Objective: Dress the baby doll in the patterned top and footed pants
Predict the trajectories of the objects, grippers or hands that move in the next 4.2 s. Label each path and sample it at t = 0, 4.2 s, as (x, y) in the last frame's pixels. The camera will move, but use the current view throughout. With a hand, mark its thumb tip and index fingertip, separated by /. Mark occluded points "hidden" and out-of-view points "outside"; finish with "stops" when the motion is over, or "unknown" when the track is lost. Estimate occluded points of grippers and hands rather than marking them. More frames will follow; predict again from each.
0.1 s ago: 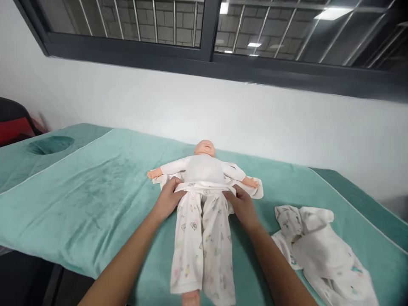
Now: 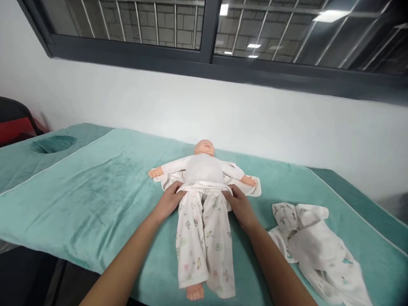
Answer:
baby doll with white cloth body: (204, 177) (121, 156)
pale floral baby pants: (205, 234) (160, 227)
pale cream baby top: (235, 184) (198, 181)
left hand: (187, 191)/(185, 192) (70, 228)/(57, 223)
right hand: (224, 191)/(224, 195) (181, 156)/(190, 159)

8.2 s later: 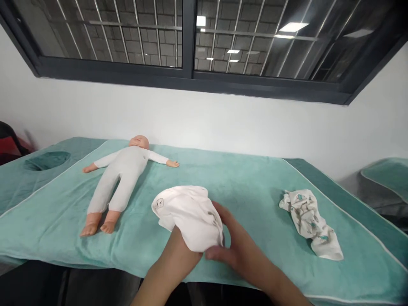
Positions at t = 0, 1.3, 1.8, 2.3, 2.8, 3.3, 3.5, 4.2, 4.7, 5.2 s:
white baby top with teal print: (190, 214) (224, 230) (229, 255) (215, 214) (209, 222) (202, 196) (202, 195) (203, 191) stops
right hand: (208, 253)/(209, 206) (254, 229)/(239, 213) (244, 220)/(238, 216) (288, 211)/(269, 194) (251, 190)/(248, 190) (228, 175)/(227, 170) (219, 175)/(216, 173) (213, 177)/(213, 167) (211, 178)/(214, 168) (206, 178)/(210, 171)

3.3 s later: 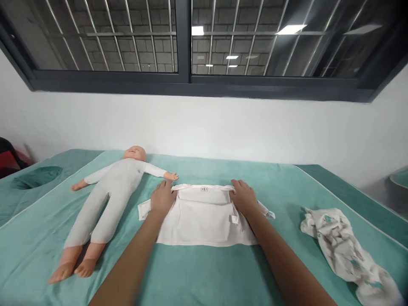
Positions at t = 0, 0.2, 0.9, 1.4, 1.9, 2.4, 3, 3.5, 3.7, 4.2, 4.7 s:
white baby top with teal print: (204, 216) (203, 217) (204, 211) (203, 211) (202, 210) (201, 207) (202, 207) (203, 204) (202, 205) (206, 207) (206, 210)
left hand: (174, 190)/(172, 183) (184, 192)/(187, 187) (193, 196)/(192, 183) (191, 195)/(192, 185) (194, 195)/(191, 183) (196, 197)/(188, 179) (192, 189)/(190, 182) (233, 241)/(231, 220) (242, 235)/(238, 223) (251, 242)/(246, 240) (147, 198)/(143, 196)
right hand: (233, 190)/(231, 183) (223, 191)/(219, 187) (216, 192)/(216, 180) (214, 194)/(216, 181) (208, 194)/(213, 184) (205, 191)/(211, 177) (209, 187)/(213, 178) (249, 193)/(257, 197) (253, 194)/(259, 202) (263, 182)/(265, 180) (258, 187)/(262, 184)

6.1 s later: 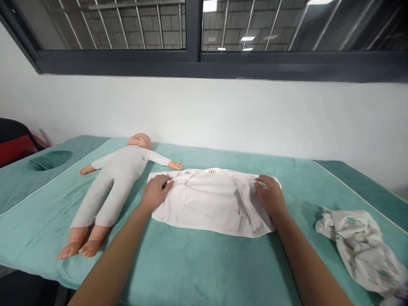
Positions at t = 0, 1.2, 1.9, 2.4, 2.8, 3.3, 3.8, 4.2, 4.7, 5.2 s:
baby doll with white cloth body: (123, 168) (123, 168) (123, 168) (123, 168) (123, 168) (123, 168) (123, 168) (123, 168) (124, 167) (135, 168)
white baby top with teal print: (212, 201) (209, 203) (212, 197) (210, 196) (209, 197) (209, 201) (210, 203) (202, 206) stops
left hand: (174, 182)/(173, 185) (168, 180)/(168, 179) (159, 203)/(161, 198) (169, 228)/(177, 225) (166, 229)/(171, 227) (173, 237)/(179, 232) (171, 238)/(175, 240) (152, 230)/(151, 236) (101, 180)/(113, 187) (106, 182)/(124, 185)
right hand: (258, 183)/(256, 180) (187, 175)/(186, 179) (191, 208)/(193, 193) (217, 229)/(214, 234) (217, 232)/(214, 239) (235, 248)/(229, 241) (248, 240)/(245, 243) (240, 240)/(237, 244) unknown

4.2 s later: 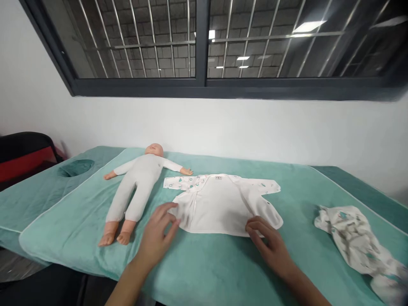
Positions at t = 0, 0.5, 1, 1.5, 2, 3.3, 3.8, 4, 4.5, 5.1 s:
baby doll with white cloth body: (143, 174) (143, 171) (152, 172) (230, 195) (233, 201) (235, 201) (237, 202) (232, 200) (223, 201) (222, 201)
white baby top with teal print: (219, 204) (219, 204) (219, 204) (219, 204) (208, 213) (207, 212) (205, 210) (202, 207) (196, 201) (192, 208)
left hand: (176, 219)/(175, 225) (128, 182)/(136, 188) (134, 183)/(146, 187) (224, 216)/(227, 207) (192, 180)/(192, 178) (199, 174)/(199, 175) (195, 172)/(195, 173) (199, 170)/(197, 169) (205, 165)/(203, 166) (201, 178)/(203, 178)

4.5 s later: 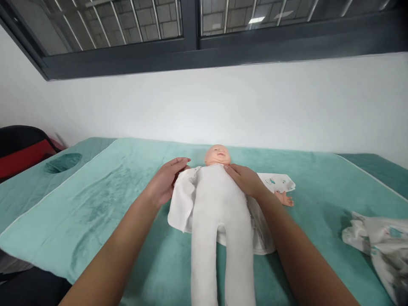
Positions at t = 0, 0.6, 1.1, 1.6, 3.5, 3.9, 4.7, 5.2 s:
baby doll with white cloth body: (220, 202) (220, 202) (222, 203) (220, 203) (205, 206) (200, 206) (213, 210) (214, 215)
white baby top with teal print: (186, 204) (185, 208) (188, 186) (195, 190) (239, 211) (233, 195) (239, 206) (214, 209)
left hand: (191, 163)/(190, 163) (191, 176)/(194, 176) (223, 192)/(225, 186) (190, 200)/(191, 208) (230, 170)/(235, 167) (218, 168)/(226, 167) (230, 166)/(234, 166) (207, 175)/(205, 173)
right hand: (226, 166)/(226, 177) (227, 166)/(226, 175) (225, 166)/(224, 175) (235, 189)/(227, 168) (254, 174)/(254, 174) (266, 165)/(266, 174) (239, 186)/(227, 165) (224, 180)/(222, 185)

